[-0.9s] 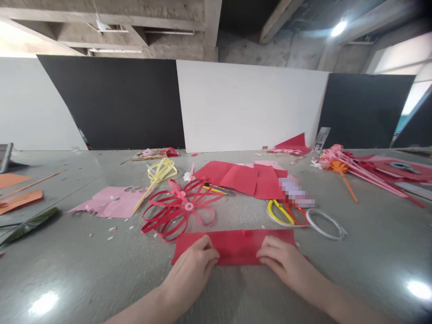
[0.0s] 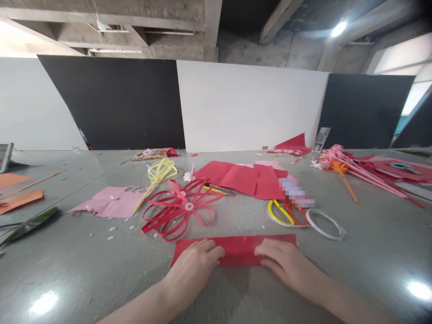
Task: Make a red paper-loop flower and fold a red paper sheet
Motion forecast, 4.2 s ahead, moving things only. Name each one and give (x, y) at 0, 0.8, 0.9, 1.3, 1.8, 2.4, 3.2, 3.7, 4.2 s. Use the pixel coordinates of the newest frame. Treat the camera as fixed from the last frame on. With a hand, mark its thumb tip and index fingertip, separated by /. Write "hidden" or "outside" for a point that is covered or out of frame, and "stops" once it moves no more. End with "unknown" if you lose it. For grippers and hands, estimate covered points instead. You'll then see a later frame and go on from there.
red paper sheet: (237, 250) (237, 254) (237, 255) (237, 253) (237, 257) stops
left hand: (214, 258)/(221, 263) (213, 259)/(221, 266) (213, 258)/(220, 267) (209, 263)/(215, 270) (209, 271)/(215, 274) (208, 260)/(216, 270) (209, 263)/(215, 272) (211, 264)/(218, 272) (217, 261)/(218, 266)

